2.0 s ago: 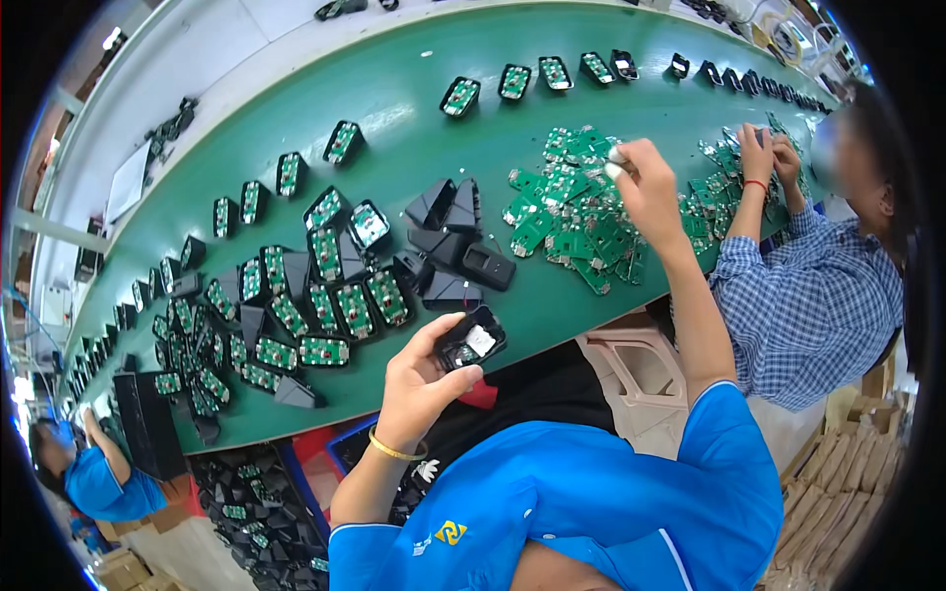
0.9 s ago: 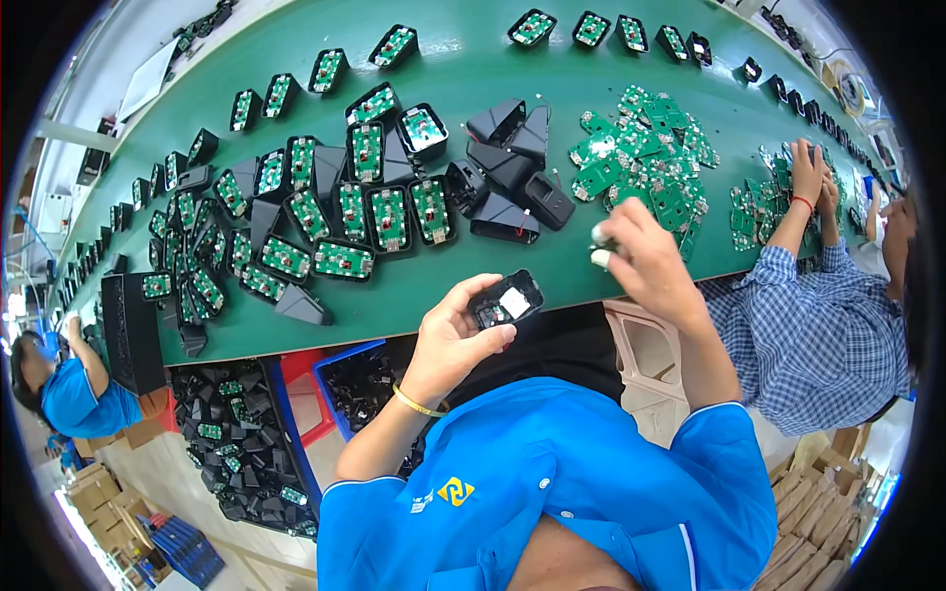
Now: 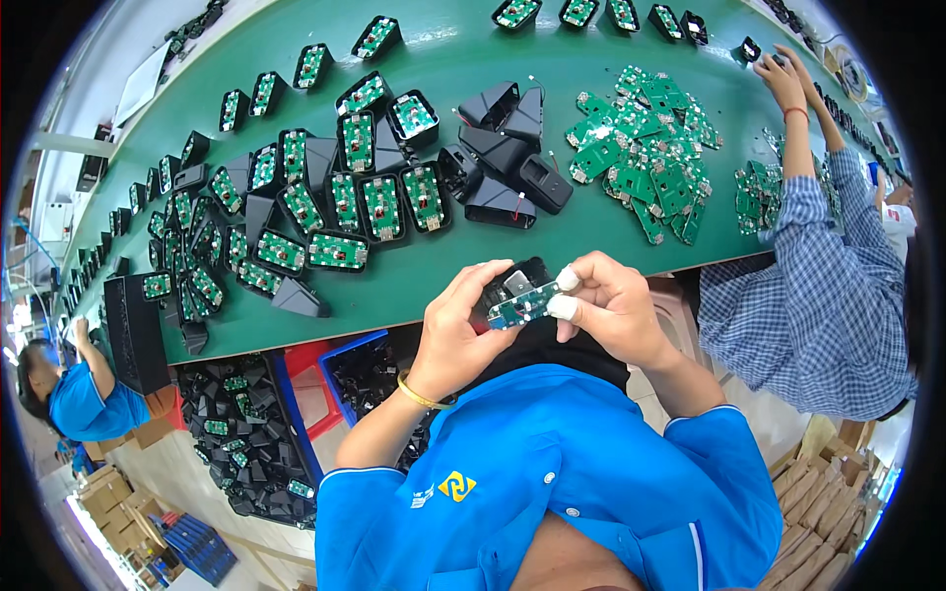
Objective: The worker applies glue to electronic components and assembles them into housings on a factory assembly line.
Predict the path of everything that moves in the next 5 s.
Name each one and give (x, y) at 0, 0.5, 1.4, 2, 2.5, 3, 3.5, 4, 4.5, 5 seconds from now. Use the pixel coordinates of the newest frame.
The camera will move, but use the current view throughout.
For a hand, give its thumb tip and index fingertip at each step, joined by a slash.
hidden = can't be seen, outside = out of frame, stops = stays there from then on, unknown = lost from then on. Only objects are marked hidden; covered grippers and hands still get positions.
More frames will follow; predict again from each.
black plastic housing: (513, 287) (517, 291) (521, 292) (506, 269) (514, 267) (508, 264) (514, 272) (509, 266) (520, 301) (523, 300)
green circuit board: (525, 306) (522, 300) (527, 298) (509, 272) (513, 272) (517, 273) (522, 279) (518, 290) (514, 300) (517, 304)
left hand: (511, 326)/(509, 266) (508, 326)/(514, 279) (508, 312)/(510, 270) (502, 300)/(488, 258) (503, 300)/(494, 259) (509, 299)/(493, 255) (511, 308)/(504, 263) (505, 298)/(499, 256) (516, 315)/(529, 273) (533, 317)/(536, 272)
right hand: (557, 314)/(563, 289) (557, 314)/(555, 287) (549, 309)/(546, 268) (518, 304)/(523, 275) (521, 301)/(523, 287) (538, 288)/(532, 275) (540, 292)/(542, 290) (535, 287)/(531, 281) (542, 311)/(532, 300) (534, 312)/(543, 304)

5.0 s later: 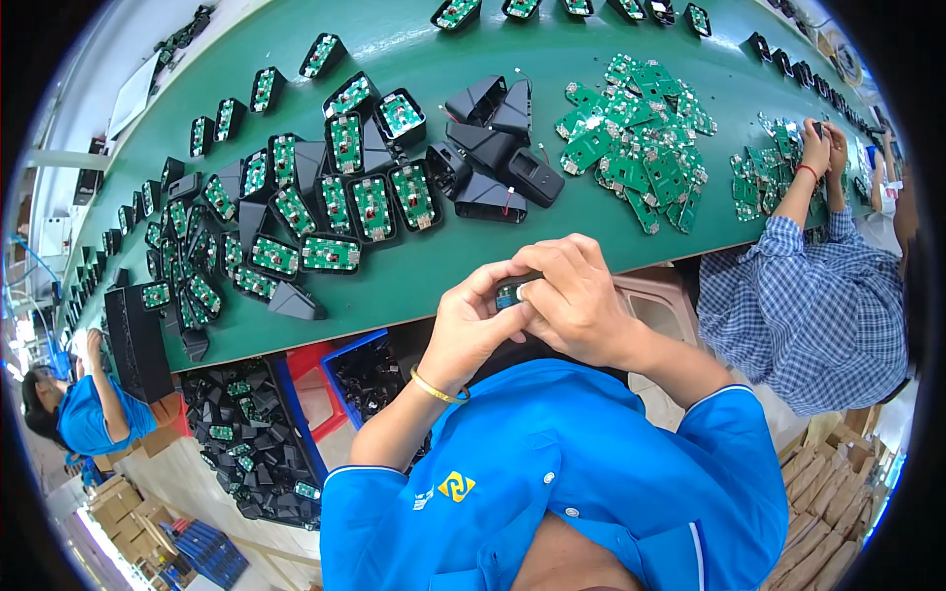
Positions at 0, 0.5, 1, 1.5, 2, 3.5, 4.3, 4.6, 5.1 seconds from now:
black plastic housing: (514, 293) (524, 294) (516, 300) outside (317, 41) stops
green circuit board: (508, 297) (519, 294) (513, 300) outside (315, 40) stops
black plastic housing: (661, 10) (661, 10) (661, 10) (661, 10) (661, 10) (613, 41) (531, 263) (528, 266) (513, 255)
green circuit board: hidden hidden hidden hidden hidden hidden (586, 151) (586, 147) (531, 281)
left hand: (524, 311)/(526, 264) (524, 310)/(528, 270) (517, 314)/(515, 272) (359, 45)/(360, 32) (344, 59)/(341, 45) (568, 265)/(574, 218) (534, 297)/(510, 237) (534, 295)/(512, 237) (519, 290)/(514, 238)
right hand: (525, 305)/(533, 297) (534, 309)/(540, 301) (530, 302)/(525, 291) (571, 247)/(566, 227) (569, 253)/(567, 233) (609, 37)/(610, 23) (624, 148)/(603, 119) (616, 157)/(591, 128) (560, 280)/(545, 239)

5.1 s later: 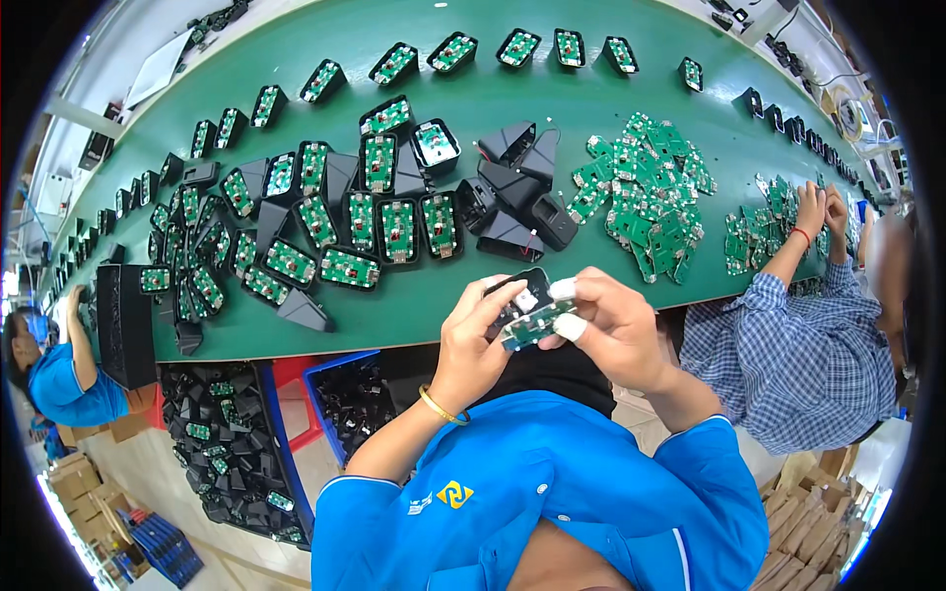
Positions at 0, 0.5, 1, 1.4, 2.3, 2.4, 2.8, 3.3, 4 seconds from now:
black plastic housing: (517, 297) (514, 306) (515, 313) (510, 309) (494, 291) (497, 288) (491, 307) (494, 289) (497, 292)
green circuit board: (535, 324) (523, 319) (518, 321) (511, 316) (496, 291) (497, 287) (497, 289) (498, 292) hidden
left hand: (517, 329)/(519, 281) (518, 339)/(525, 294) (516, 341)/(514, 289) (502, 339)/(506, 295) (487, 307)/(486, 271) (487, 305)/(483, 269) (489, 309)/(485, 274) (491, 312)/(481, 271) (496, 324)/(493, 284)
right hand: (561, 325)/(552, 287) (545, 328)/(539, 296) (543, 327)/(540, 300) (540, 327)/(533, 298) (526, 316)/(536, 284) (513, 322)/(522, 300) (489, 312)/(490, 303) (515, 311)/(512, 304) (522, 310)/(522, 312)

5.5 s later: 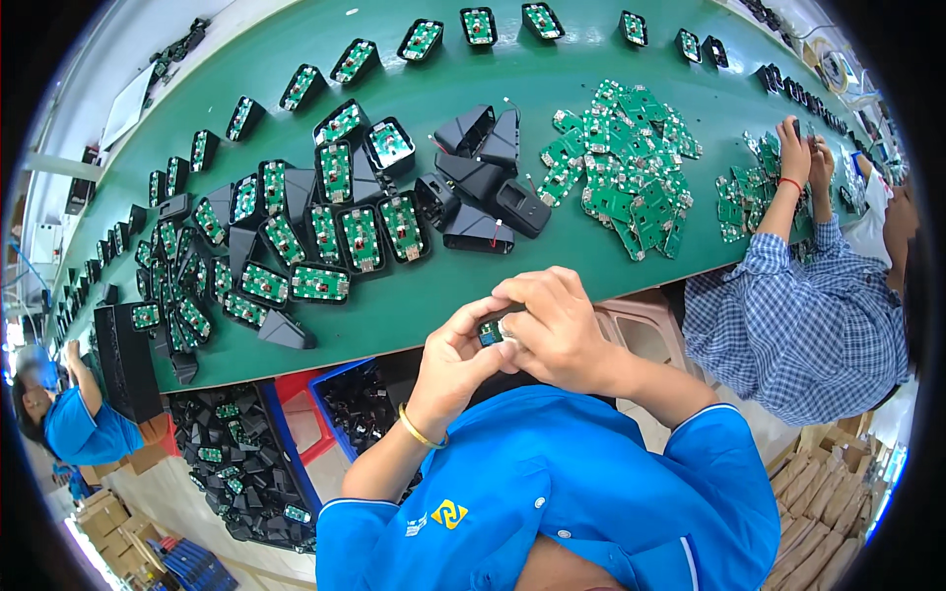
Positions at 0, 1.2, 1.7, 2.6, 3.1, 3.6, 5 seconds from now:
black plastic housing: (495, 328) (508, 317) (500, 325) (528, 163) (575, 29) (554, 19) (554, 19)
green circuit board: (492, 334) (505, 320) (499, 327) (531, 163) (573, 29) (554, 18) (554, 18)
left hand: (505, 343)/(506, 296) (506, 338)/(506, 303) (508, 340)/(506, 312) (500, 310)/(489, 280) (512, 322)/(515, 312) (512, 318)/(505, 314) (507, 351)/(499, 308)
right hand: (505, 339)/(508, 328) (522, 339)/(516, 323) (522, 343)/(517, 326) (550, 196)/(536, 138) (584, 37)/(570, 14) (492, 133)/(443, 122) (500, 336)/(485, 323)

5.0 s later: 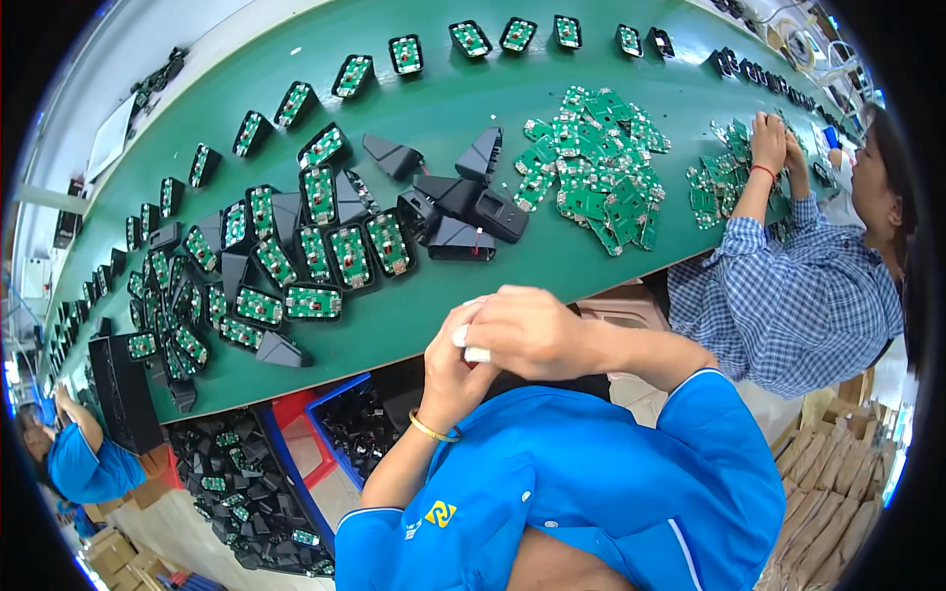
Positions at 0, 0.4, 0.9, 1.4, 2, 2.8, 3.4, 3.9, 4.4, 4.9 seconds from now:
black plastic housing: hidden (494, 319) (478, 312) (473, 312) (478, 322) (478, 323) (486, 332) (475, 333) (468, 308) (450, 290)
green circuit board: (532, 189) (532, 191) (535, 250) (531, 248) (499, 327) (481, 334) (483, 341) (472, 338) (466, 320) (454, 294)
left hand: (496, 352)/(484, 311) (499, 345)/(474, 296) (482, 340)/(462, 298) (474, 338)/(463, 306) (479, 351)/(471, 313) (486, 355)/(475, 306) (477, 354)/(488, 320) (468, 351)/(467, 318) (461, 329)/(456, 298) (443, 311)/(429, 278)
right hand: (488, 336)/(473, 325) (545, 202)/(522, 187) (558, 248)/(538, 233) (569, 256)/(547, 241) (529, 311)/(513, 297) (524, 323)/(497, 312) (510, 341)/(494, 314) (498, 333)/(486, 310) (487, 314)/(476, 292) (473, 297)/(460, 268)

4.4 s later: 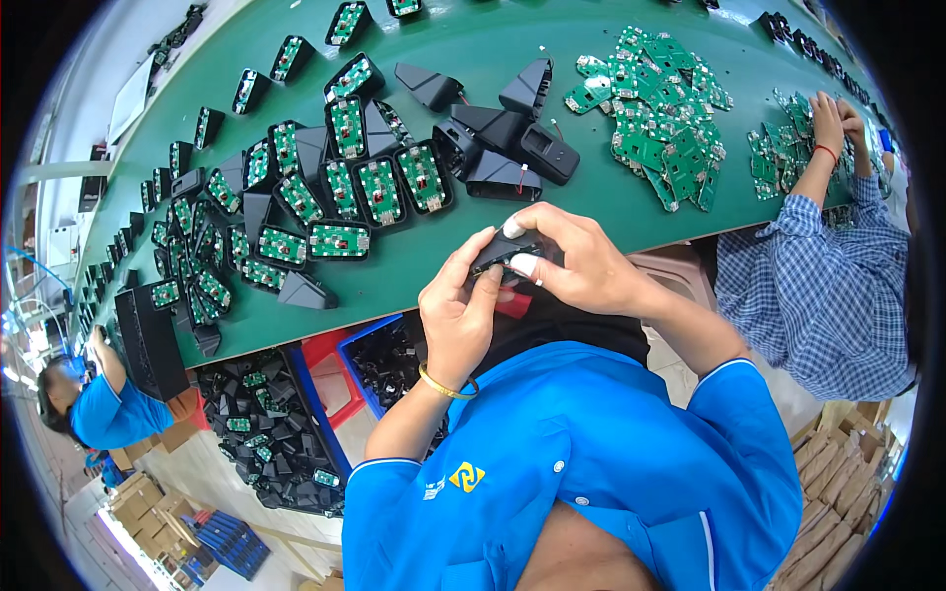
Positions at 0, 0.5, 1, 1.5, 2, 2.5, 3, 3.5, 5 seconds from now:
black plastic housing: (506, 253) (487, 232) (490, 234) (488, 230) (495, 239) (487, 236) (486, 238) (496, 241) (505, 281)
green circuit board: (503, 266) (490, 236) (490, 235) (490, 235) hidden hidden hidden (509, 248) (502, 283)
left hand: (496, 274)/(493, 240) (477, 254)/(464, 217) (487, 255)/(468, 218) (491, 261)/(469, 213) (500, 276)/(491, 230) (497, 276)/(484, 233) (492, 277)/(478, 234) (489, 277)/(482, 232) (510, 296)/(515, 254)
right hand: (526, 261)/(515, 235) (511, 241)/(499, 208) (491, 259)/(486, 246) (519, 250)/(515, 241) (527, 256)/(530, 253) (514, 256)/(524, 254) (513, 256)/(513, 252) (519, 280)/(513, 276) (525, 299)/(523, 287)

